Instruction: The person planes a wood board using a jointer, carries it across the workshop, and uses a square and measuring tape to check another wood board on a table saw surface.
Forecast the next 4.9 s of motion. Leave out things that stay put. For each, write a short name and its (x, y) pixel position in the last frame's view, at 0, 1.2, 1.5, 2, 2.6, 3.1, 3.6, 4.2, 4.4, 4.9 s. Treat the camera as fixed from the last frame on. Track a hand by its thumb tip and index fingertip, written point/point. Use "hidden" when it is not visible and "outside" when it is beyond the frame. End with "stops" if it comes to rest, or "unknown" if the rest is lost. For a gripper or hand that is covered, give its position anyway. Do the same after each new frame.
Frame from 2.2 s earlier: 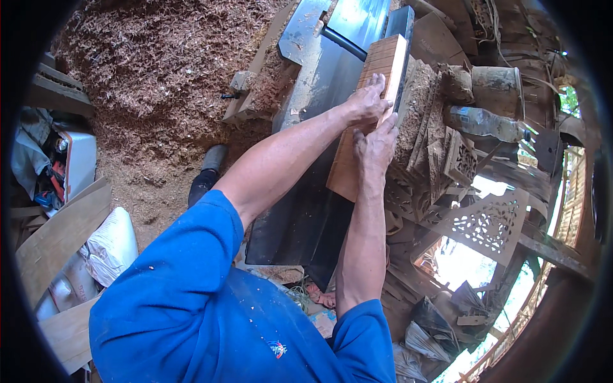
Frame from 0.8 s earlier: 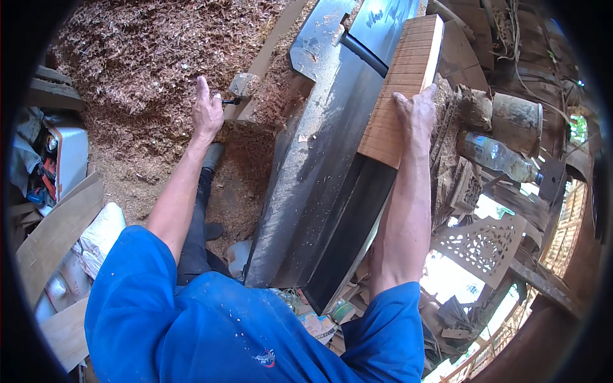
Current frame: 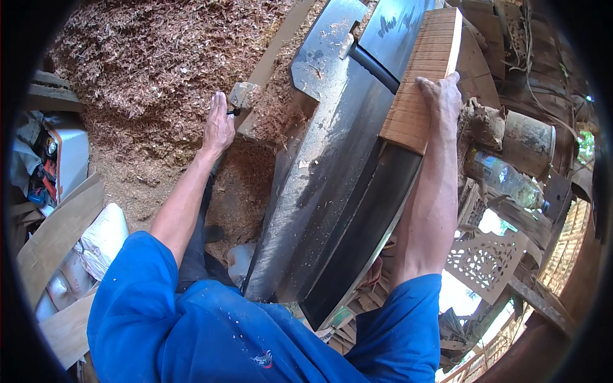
planed wood board: (423, 79) (432, 53) (432, 51) (432, 43) (482, 107) (331, 303) (348, 245) (381, 176) (383, 171) (394, 156)
left hand: (229, 116)/(220, 93) (230, 119)/(224, 95) (229, 120)/(224, 96) (207, 125)/(199, 100) (373, 89)/(367, 42) (320, 317)/(337, 312) (336, 281)/(340, 248) (376, 204)/(380, 171) (378, 199)/(382, 166) (389, 185)/(392, 152)
right hand: (419, 79)/(451, 80) (430, 52)/(456, 57) (430, 48)/(457, 54) (431, 39)/(455, 43) (467, 142)/(479, 127) (317, 349)/(353, 339) (326, 274)/(354, 271) (367, 204)/(398, 193) (370, 198)/(400, 188) (381, 182)/(409, 174)

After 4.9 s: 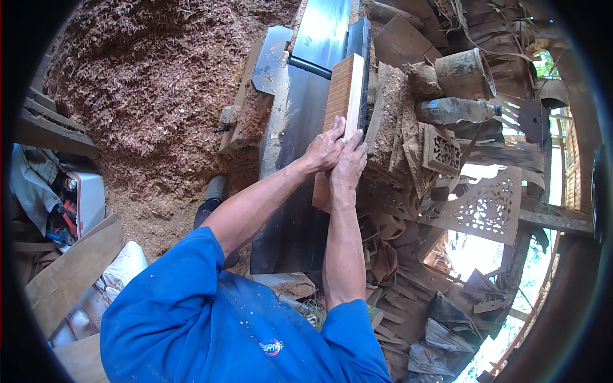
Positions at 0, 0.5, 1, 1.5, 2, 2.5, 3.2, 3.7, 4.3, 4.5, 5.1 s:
planed wood board: (341, 120) (342, 108) (342, 94) (345, 78) (344, 63) (349, 50) (347, 37) (346, 31) (370, 94) (409, 172) (302, 365)
left hand: (342, 139)/(338, 118) (336, 130)/(331, 115) (345, 174)/(337, 148) (358, 156)/(343, 124) (362, 131)/(346, 101) unknown
right hand: (340, 144)/(360, 131) (339, 131)/(364, 116) (336, 114)/(368, 97) (342, 92)/(372, 76) (343, 75)/(372, 60) (345, 58)/(369, 48) (346, 43)/(369, 38) (348, 38)/(369, 31) (374, 109)/(390, 92) (382, 218)/(407, 204) (286, 372)/(303, 378)

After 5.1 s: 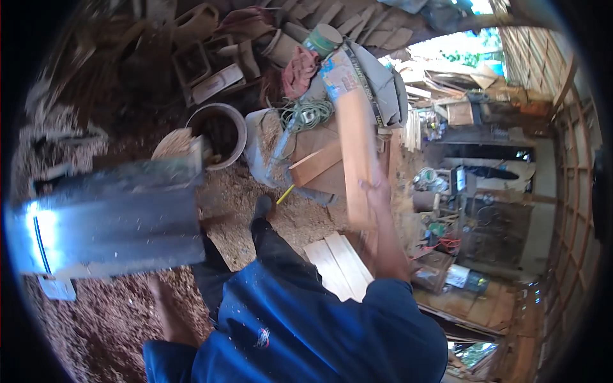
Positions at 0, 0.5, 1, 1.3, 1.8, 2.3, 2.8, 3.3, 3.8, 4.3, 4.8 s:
planed wood board: (357, 158) (334, 193) (324, 162) (322, 157) (338, 148) (370, 205) (408, 196) (432, 189) (440, 182) (433, 177) (429, 174)
second wood board: (316, 163) (316, 163) (325, 161) (331, 160) (342, 159) hidden hidden hidden hidden hidden hidden
left hand: (160, 273)/(153, 270) (315, 211)/(308, 197) (313, 165)/(313, 154) (316, 158)/(309, 150) (339, 158)/(335, 147) (375, 211)/(377, 197) (407, 226)/(406, 219) (432, 197)/(429, 193) (444, 188)/(439, 184) (436, 176)/(431, 178) (433, 174)/(424, 174)
right hand: (365, 182)/(379, 160) (347, 190)/(341, 185) (318, 170)/(318, 175) (317, 163)/(312, 166) (338, 168)/(333, 163) (349, 297)/(346, 298) (368, 270)/(365, 272) (400, 245)/(395, 246) (419, 210)/(417, 209) (430, 194)/(428, 193) (436, 178)/(434, 176)

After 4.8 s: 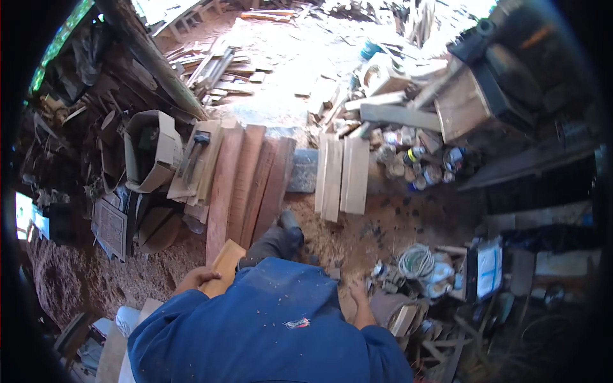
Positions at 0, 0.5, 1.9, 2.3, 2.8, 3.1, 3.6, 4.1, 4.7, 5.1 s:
planed wood board: (222, 269) (241, 229) (254, 100) (254, 80) (258, 59) (256, 49) (241, 26) outside outside outside
left hand: (222, 273)/(222, 268) (244, 243)/(232, 231) (251, 114)/(244, 118) (254, 90)/(251, 98) (255, 68)/(254, 74) (256, 57)/(255, 62) (242, 31)/(235, 35) (224, 0)/(218, 4) (201, 7)/(199, 10) (193, 10)/(192, 13)
right hand: (349, 285)/(353, 279) (377, 225)/(381, 221) (344, 117)/(347, 121) (329, 64)/(330, 64) (324, 72)/(327, 75) (316, 52)/(318, 54) (273, 19)/(274, 21) outside/(228, 2) outside outside

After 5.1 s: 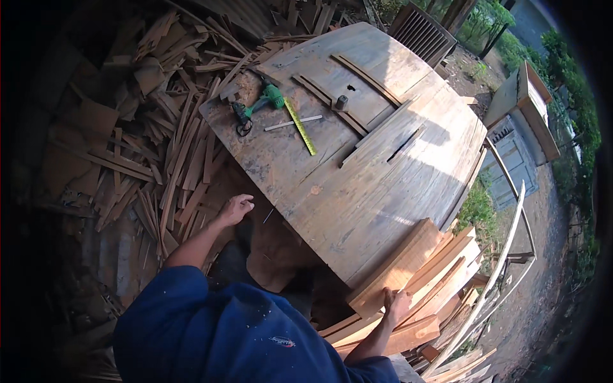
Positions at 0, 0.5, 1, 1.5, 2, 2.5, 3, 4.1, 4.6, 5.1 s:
planed wood board: (395, 266) (413, 262) stops
metal try square: hidden hidden hidden hidden hidden hidden hidden (61, 198) (66, 203) (78, 252)
yellow measuring tape strip: (299, 126) (305, 113) (311, 162) hidden hidden hidden hidden hidden hidden hidden
left hand: (252, 205)/(251, 198) (252, 198)/(253, 191) (196, 259)/(194, 259) (249, 359)/(252, 361) unknown
right hand: (386, 292)/(398, 296) (307, 148)/(312, 133) (317, 189)/(326, 175) (324, 212)/(328, 201) (206, 290)/(203, 282) (175, 289)/(175, 282) (129, 289)/(130, 284) (64, 205)/(66, 199) (69, 210)/(68, 202) (83, 266)/(81, 259)

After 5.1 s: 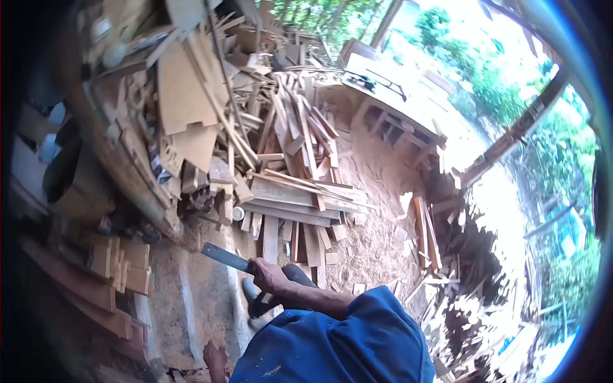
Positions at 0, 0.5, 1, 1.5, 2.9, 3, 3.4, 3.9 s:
metal try square: (228, 258) (404, 248) (412, 162) (417, 131) (417, 97) (419, 102) (424, 103) (417, 92)
left hand: (223, 346)/(210, 341) (397, 272)/(397, 269) (417, 184)/(415, 180) (423, 147)/(420, 145) (411, 103)/(409, 101) (414, 107)/(412, 106) (419, 107)/(418, 107) (417, 109)/(416, 109)
right hand: (257, 276)/(250, 260) (402, 262)/(408, 252) (430, 239)/(430, 234) (431, 200)/(428, 197) (412, 111)/(416, 109) (414, 108)/(417, 108) (418, 109)/(418, 109) (414, 99)/(413, 97)

